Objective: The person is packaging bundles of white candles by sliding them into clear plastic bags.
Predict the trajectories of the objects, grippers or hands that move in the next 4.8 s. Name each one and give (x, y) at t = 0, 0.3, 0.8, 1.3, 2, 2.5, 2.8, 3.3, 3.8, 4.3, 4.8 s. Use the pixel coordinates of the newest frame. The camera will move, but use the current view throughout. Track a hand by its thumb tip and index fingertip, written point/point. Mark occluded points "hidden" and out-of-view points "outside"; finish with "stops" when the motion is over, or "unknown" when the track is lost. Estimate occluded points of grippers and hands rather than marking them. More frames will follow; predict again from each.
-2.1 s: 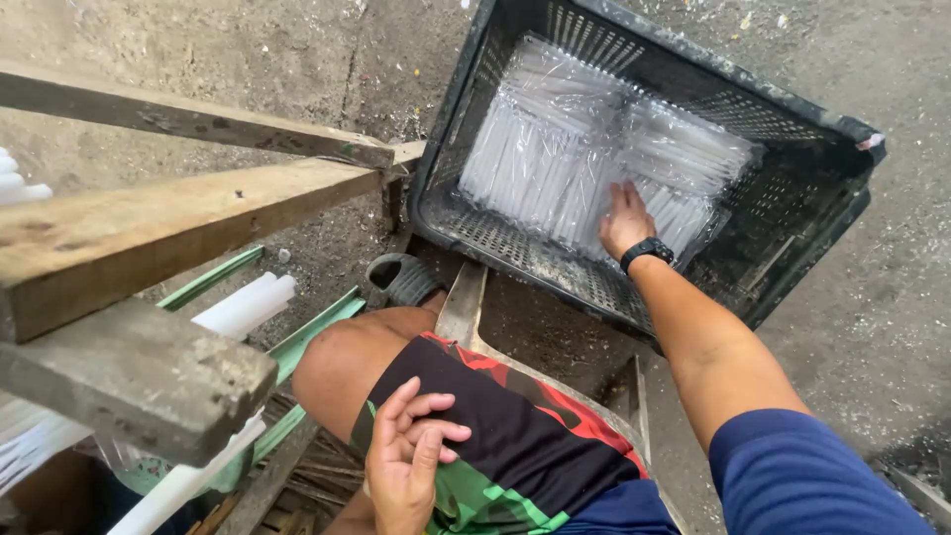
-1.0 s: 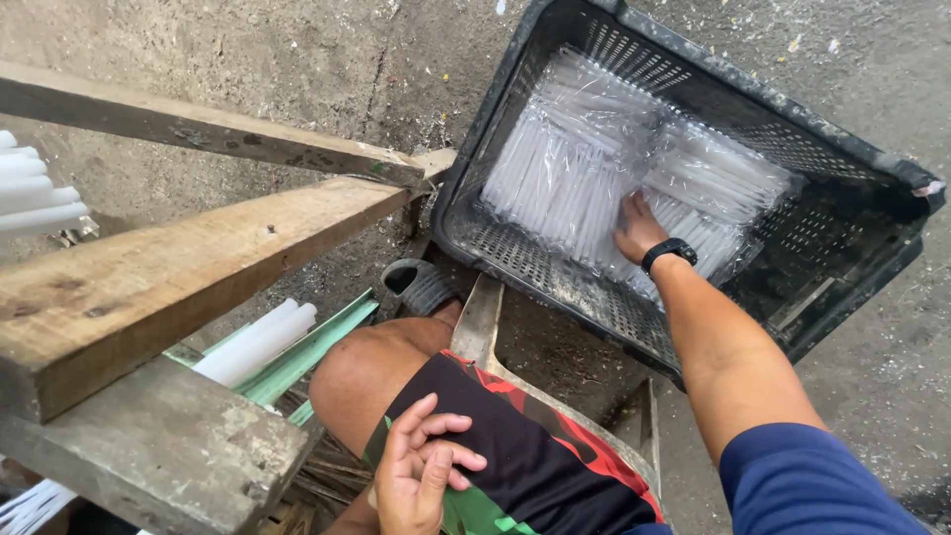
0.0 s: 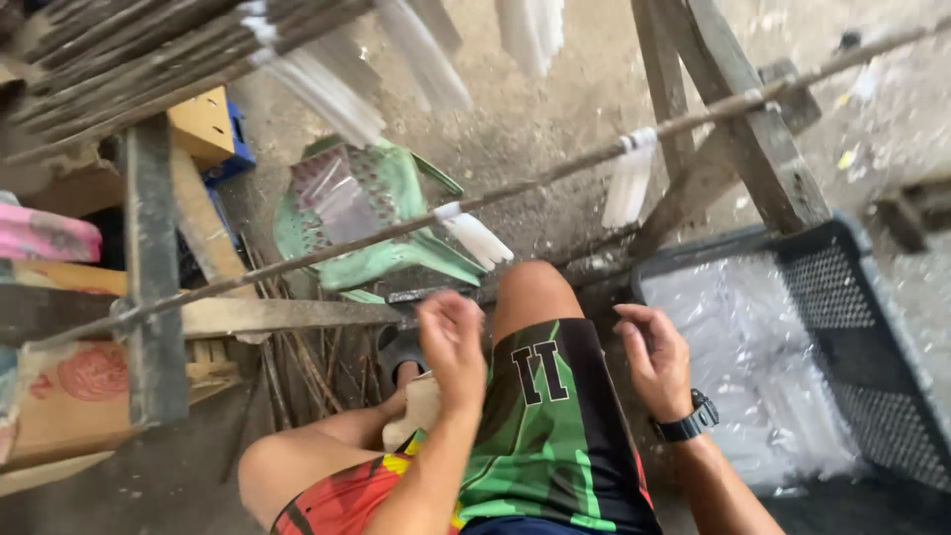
bundle of white candles: (477, 239) (486, 251) (452, 298) (466, 308) (336, 356) (233, 350) (220, 377) (231, 361) (81, 431) outside (278, 503)
long wooden rod: (483, 201) (483, 201) (476, 185) (469, 190) (421, 150) (395, 146) (394, 155) (402, 190) (381, 180) (377, 155) (433, 200)
left hand: (468, 303)/(457, 296) (490, 246)/(481, 224) (466, 287)/(463, 260) (440, 302)/(473, 275) (334, 373)/(367, 348) (238, 371)/(243, 321) (208, 406)/(260, 364) (217, 319)/(233, 306) outside/(24, 370) outside (204, 430)/(238, 439)
right hand: (629, 325)/(618, 306) (484, 250)/(473, 206) (465, 213)/(448, 193) (445, 234)/(441, 206) (439, 204)/(452, 175) (460, 193)/(473, 163) (458, 204)/(472, 172) (448, 225)/(455, 197) (444, 221)/(453, 192) (452, 197)/(464, 167) (414, 297)/(397, 259)

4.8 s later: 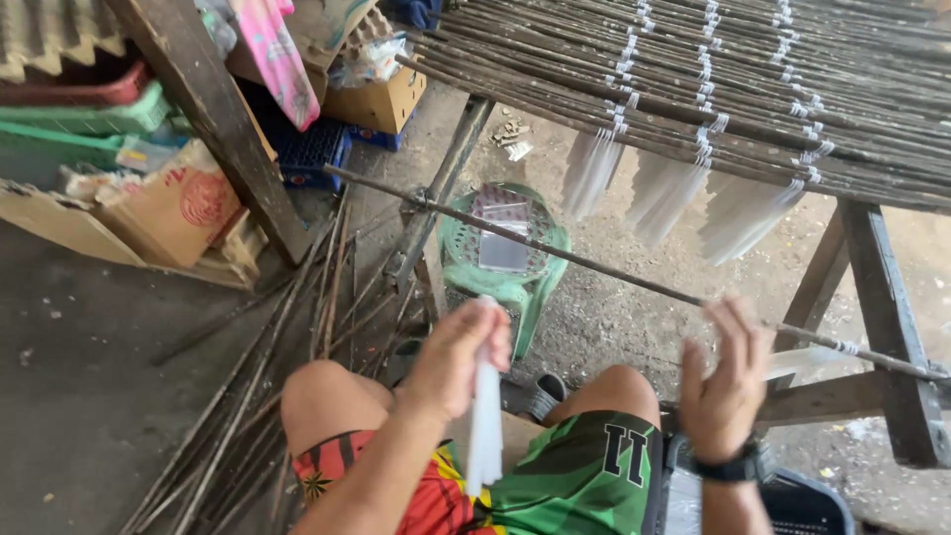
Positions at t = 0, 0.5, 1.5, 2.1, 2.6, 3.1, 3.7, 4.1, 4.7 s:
bundle of white candles: (484, 401) (557, 400) (539, 342) (575, 389) (549, 354) (504, 305) (496, 283) (488, 296) (484, 286)
clear plastic bag: hidden hidden hidden (508, 220) (525, 237) (521, 219) (521, 320) (518, 342) (513, 319)
left hand: (490, 311)/(502, 335) (562, 348)/(556, 328) (545, 360)/(539, 367) (547, 413)/(544, 388) (526, 371)/(518, 368) (500, 321)/(496, 321) (503, 302)/(499, 297) (499, 315)/(496, 310) (488, 304)/(477, 289)
right hand: (696, 333)/(710, 305) (551, 400)/(543, 400) (567, 252)/(552, 257) (536, 221)/(538, 227) (545, 220)/(542, 227) (539, 199)/(535, 200) (519, 287)/(512, 283) (537, 354)/(538, 337) (548, 334)/(546, 339)

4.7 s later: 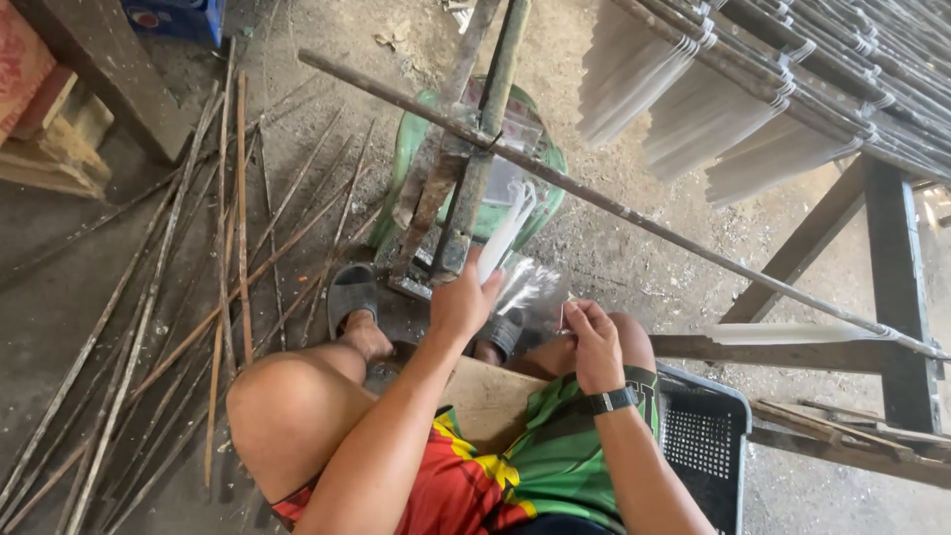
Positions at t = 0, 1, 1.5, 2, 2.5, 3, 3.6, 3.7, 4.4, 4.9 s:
bundle of white candles: (499, 250) (536, 283) (536, 283) (521, 274) (528, 270) (534, 317) (521, 322) (516, 323) (507, 314) (524, 303)
clear plastic bag: (532, 290) (532, 329) (526, 333) (530, 323) (539, 308) (572, 273) (571, 268) (572, 272) (516, 326) (530, 306)
left hand: (508, 275)/(487, 251) (547, 319)/(539, 300) (543, 319)/(539, 300) (528, 309)/(526, 291) (530, 305)/(517, 286) (539, 344)/(525, 342) (534, 341)/(527, 339) (528, 341)/(521, 331) (533, 304)/(492, 293) (534, 308)/(516, 293)
right hand: (570, 307)/(565, 312) (545, 300)/(545, 317) (544, 299)/(546, 319) (539, 333)/(540, 314) (554, 314)/(559, 310) (579, 283)/(580, 279) (531, 309)/(527, 303) (533, 305)/(527, 298) (530, 314)/(524, 311) (564, 304)/(556, 291)

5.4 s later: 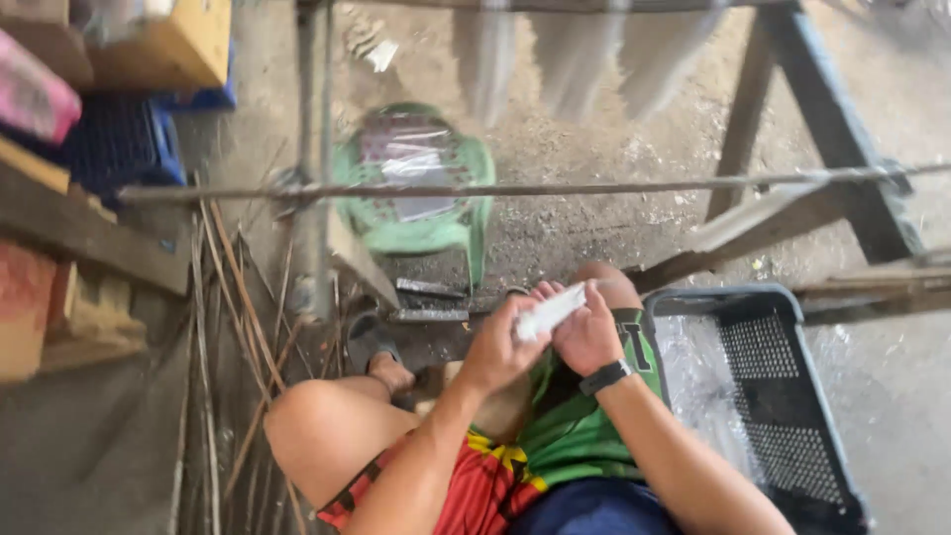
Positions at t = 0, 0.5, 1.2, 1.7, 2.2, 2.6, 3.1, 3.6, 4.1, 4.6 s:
bundle of white candles: (550, 311) (650, 354) (676, 371) (692, 367) (681, 368) (702, 372) (805, 428) (700, 453) (691, 434) (688, 427)
clear plastic bag: (550, 311) (650, 354) (669, 367) (686, 365) (678, 368) (700, 368) (801, 428) (700, 453) (691, 434) (688, 427)
left hand: (550, 338)/(538, 306) (622, 421)/(595, 372) (599, 393)/(593, 381) (646, 419)/(627, 407) (605, 413)/(592, 412) (625, 388)/(611, 366) (695, 425)/(673, 398) (701, 408)/(672, 395) (691, 396)/(662, 388) (713, 389)/(686, 385)
right hand: (587, 281)/(551, 284) (684, 323)/(644, 309) (731, 370)/(704, 329) (718, 357)/(694, 329) (722, 359)/(694, 329) (738, 371)/(718, 353) (820, 420)/(806, 409) (709, 442)/(706, 441) (666, 442)/(672, 437) (667, 435)/(669, 435)

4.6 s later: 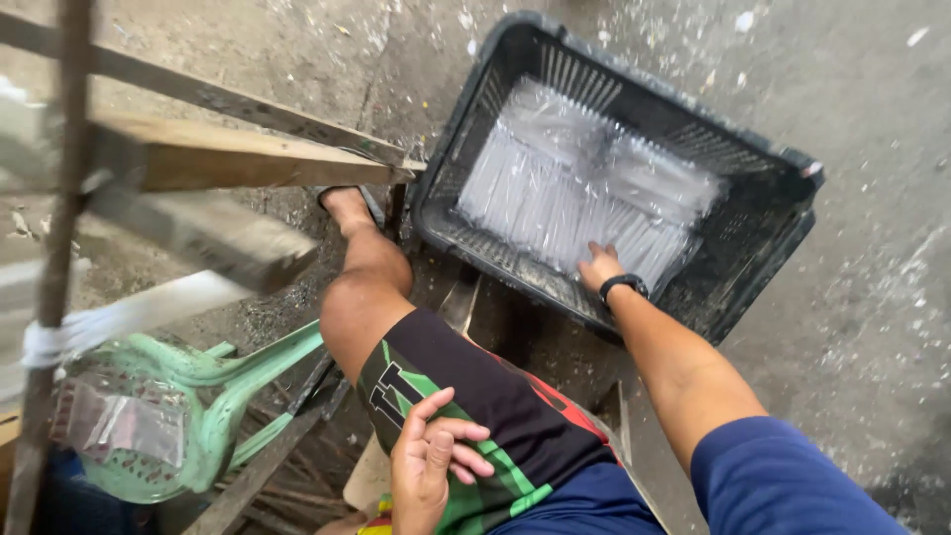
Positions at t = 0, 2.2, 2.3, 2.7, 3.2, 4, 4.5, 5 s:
bundle of white candles: (141, 312) (469, 210) (435, 326) (351, 477) (307, 438) (294, 426) (304, 417) (286, 431)
clear plastic bag: hidden hidden hidden (87, 447) (87, 447) (65, 447) (78, 447) outside
right hand: (583, 261)/(592, 243) (461, 257)/(362, 173) (330, 375)/(303, 356) outside (127, 440)/(140, 427) (79, 421)/(102, 408) (84, 422)/(75, 401) outside

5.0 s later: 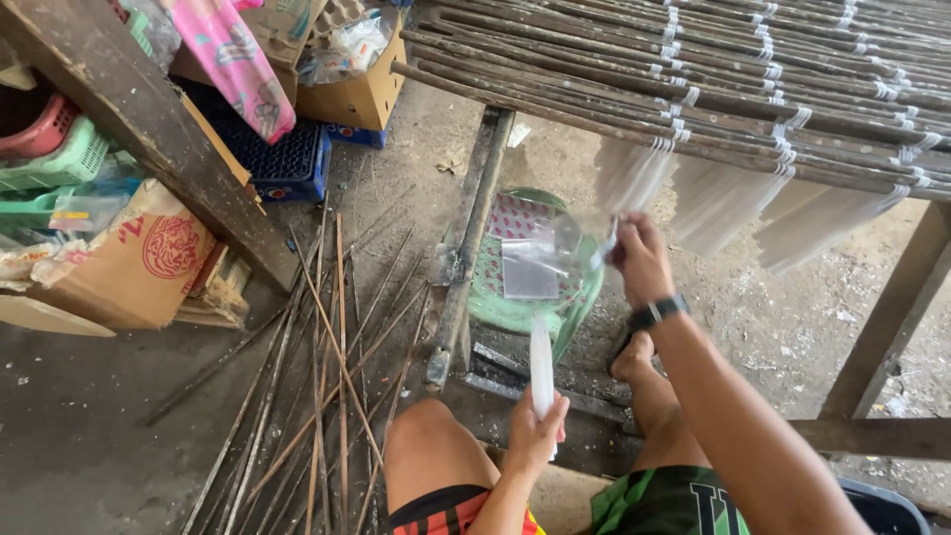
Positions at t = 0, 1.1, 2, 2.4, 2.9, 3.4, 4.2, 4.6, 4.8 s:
bundle of white candles: (542, 379) (601, 516) (542, 490) (529, 474) (635, 502) (612, 514) (615, 520) (585, 501) (599, 497)
clear plastic bag: (572, 253) outside outside outside outside (677, 534) (681, 474) (587, 496) (601, 490)
left hand: (567, 399)/(560, 400) outside (584, 534)/(571, 524) (572, 522)/(560, 510) outside outside outside (569, 467)/(582, 486) (575, 475)/(587, 496)
right hand: (621, 228)/(612, 228) outside outside outside outside (693, 528)/(691, 524) outside (610, 491)/(602, 481) (617, 491)/(608, 480)

